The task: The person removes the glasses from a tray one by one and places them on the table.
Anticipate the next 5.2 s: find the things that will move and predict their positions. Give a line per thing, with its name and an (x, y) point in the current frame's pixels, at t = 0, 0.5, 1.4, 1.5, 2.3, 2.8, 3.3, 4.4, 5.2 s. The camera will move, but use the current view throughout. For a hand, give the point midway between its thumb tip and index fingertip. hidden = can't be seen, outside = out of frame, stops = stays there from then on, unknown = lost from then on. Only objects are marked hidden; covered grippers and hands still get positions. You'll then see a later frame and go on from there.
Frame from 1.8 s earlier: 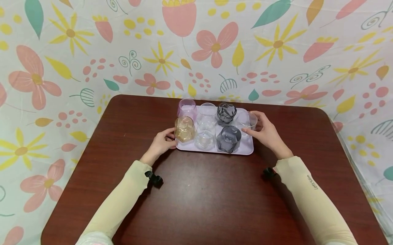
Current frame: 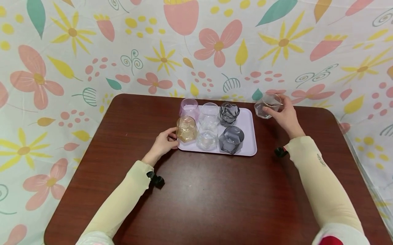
smoky gray faceted glass: (232, 140) (232, 140) (232, 140) (232, 140) (232, 140) (232, 140) (232, 140) (232, 140) (241, 140)
right hand: (278, 101) (275, 100) (281, 102) (283, 104) (276, 119) (260, 129) (244, 135) (239, 138) (249, 138)

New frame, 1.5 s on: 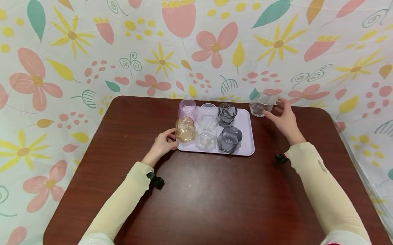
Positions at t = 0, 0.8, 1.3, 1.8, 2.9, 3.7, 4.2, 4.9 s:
smoky gray faceted glass: (230, 140) (230, 140) (230, 140) (230, 140) (230, 140) (239, 140) (250, 138) (265, 135)
right hand: (279, 104) (273, 118) (257, 128) (242, 135) (237, 137) (247, 138) (257, 136) (272, 133)

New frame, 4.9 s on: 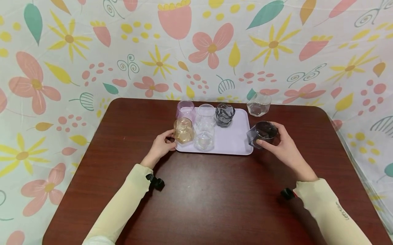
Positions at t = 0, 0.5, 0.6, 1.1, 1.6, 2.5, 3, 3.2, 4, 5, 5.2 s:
smoky gray faceted glass: (262, 135) (271, 132) (274, 132) (284, 127) (288, 121) (288, 110) (284, 107) stops
right hand: (270, 132) (281, 129) (283, 129) (294, 124) (296, 117) (297, 105) (294, 101) stops

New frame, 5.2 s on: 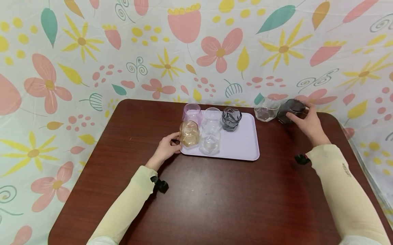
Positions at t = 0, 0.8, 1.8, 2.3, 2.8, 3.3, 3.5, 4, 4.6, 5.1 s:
right hand: (304, 107) (312, 115) (298, 129) (286, 133) (275, 132) (266, 127) (260, 125) (246, 119) (241, 116) (239, 116)

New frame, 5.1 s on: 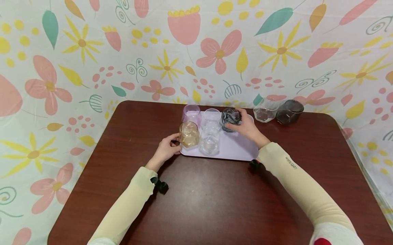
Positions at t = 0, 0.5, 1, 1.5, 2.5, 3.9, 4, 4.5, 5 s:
dark swirl-textured glass: (232, 120) (232, 120) (236, 125) (243, 130) (270, 138) (314, 132) (316, 131) (319, 122) (315, 114)
right hand: (238, 116) (238, 117) (242, 122) (250, 127) (279, 134) (318, 130) (322, 127) (323, 119) (322, 111)

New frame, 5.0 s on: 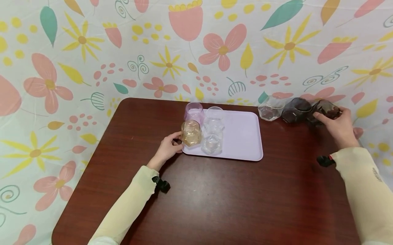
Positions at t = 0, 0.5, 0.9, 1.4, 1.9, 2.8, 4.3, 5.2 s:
right hand: (332, 109) (330, 109) (329, 109) (330, 109) (330, 109) (336, 113) (309, 124) (275, 122)

